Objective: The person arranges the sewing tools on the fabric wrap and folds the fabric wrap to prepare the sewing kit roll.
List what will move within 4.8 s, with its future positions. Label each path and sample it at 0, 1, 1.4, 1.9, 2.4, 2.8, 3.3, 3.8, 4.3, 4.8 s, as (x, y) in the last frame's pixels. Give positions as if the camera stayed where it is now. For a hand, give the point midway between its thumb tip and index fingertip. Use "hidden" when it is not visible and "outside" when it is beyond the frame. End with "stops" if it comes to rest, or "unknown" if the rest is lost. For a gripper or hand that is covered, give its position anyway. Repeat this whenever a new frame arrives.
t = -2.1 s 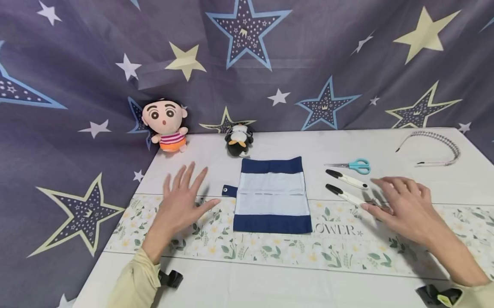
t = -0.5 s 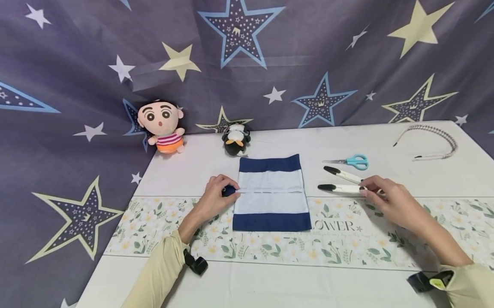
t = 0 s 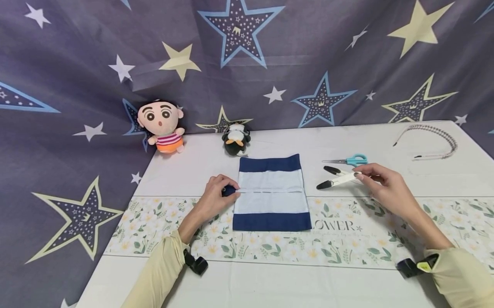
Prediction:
white thread snips with black cap: (338, 181) (313, 168) (297, 168) (284, 170) (278, 172) (275, 173) (270, 177) (268, 181) (267, 187) (266, 191)
right hand: (350, 173) (322, 154) (303, 152) (288, 154) (280, 155) (276, 156) (268, 159) (265, 164) (261, 170) (260, 174)

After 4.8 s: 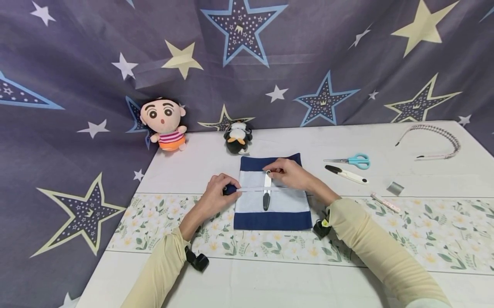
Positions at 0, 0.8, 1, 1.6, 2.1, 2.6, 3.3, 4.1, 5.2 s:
white thread snips with black cap: (347, 174) (347, 174) (347, 174) (347, 174) (347, 174) (347, 174) (344, 173) (345, 171) (343, 163)
right hand: (262, 172) (260, 176) (260, 177) (275, 171) (320, 168) (353, 171) (358, 180) (361, 175) (355, 159)

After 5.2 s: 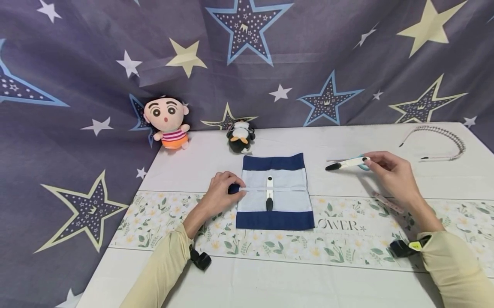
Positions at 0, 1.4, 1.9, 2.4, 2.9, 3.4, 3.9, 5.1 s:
white thread snips with black cap: (347, 163) (305, 163) (287, 165) (275, 167) (269, 169) (266, 170) (263, 175) (262, 183)
left hand: (241, 190) (253, 191) stops
right hand: (359, 159) (315, 152) (295, 152) (277, 152) (269, 153) (265, 155) (260, 158) (257, 166)

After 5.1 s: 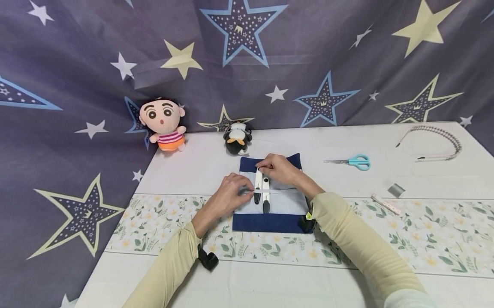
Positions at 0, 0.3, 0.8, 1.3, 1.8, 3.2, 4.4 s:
white thread snips with black cap: (259, 185) (258, 186) (258, 189) (258, 189) (257, 193) stops
right hand: (253, 168) (253, 168) (253, 171) (253, 172) (250, 175) (251, 179) (316, 149)

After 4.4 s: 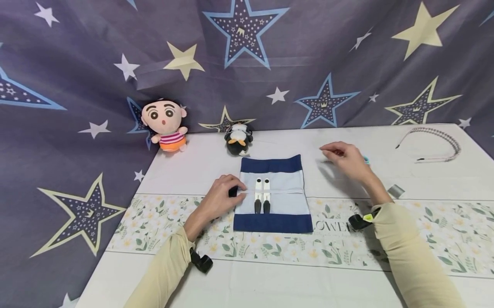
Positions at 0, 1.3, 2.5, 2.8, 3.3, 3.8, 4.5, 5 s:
scissors with turquoise handles: (365, 161) (350, 163) (348, 162) (347, 161) (347, 158) (343, 158) (327, 159) (312, 163)
right hand: (317, 150) (359, 157) (357, 156) (357, 154) (359, 148) (353, 148) (336, 148) (320, 149)

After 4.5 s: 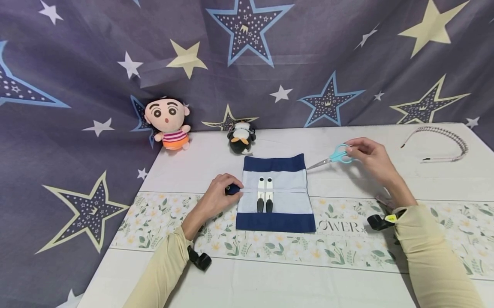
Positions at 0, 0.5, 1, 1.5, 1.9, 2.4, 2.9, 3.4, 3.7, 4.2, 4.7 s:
scissors with turquoise handles: (332, 158) (317, 163) (305, 167) (298, 169) (295, 171) (289, 174) (286, 180) (283, 183) (282, 185) stops
right hand: (340, 147) (323, 148) (310, 151) (301, 154) (295, 155) (288, 158) (283, 162) (278, 166) (276, 168) (273, 172) (273, 173)

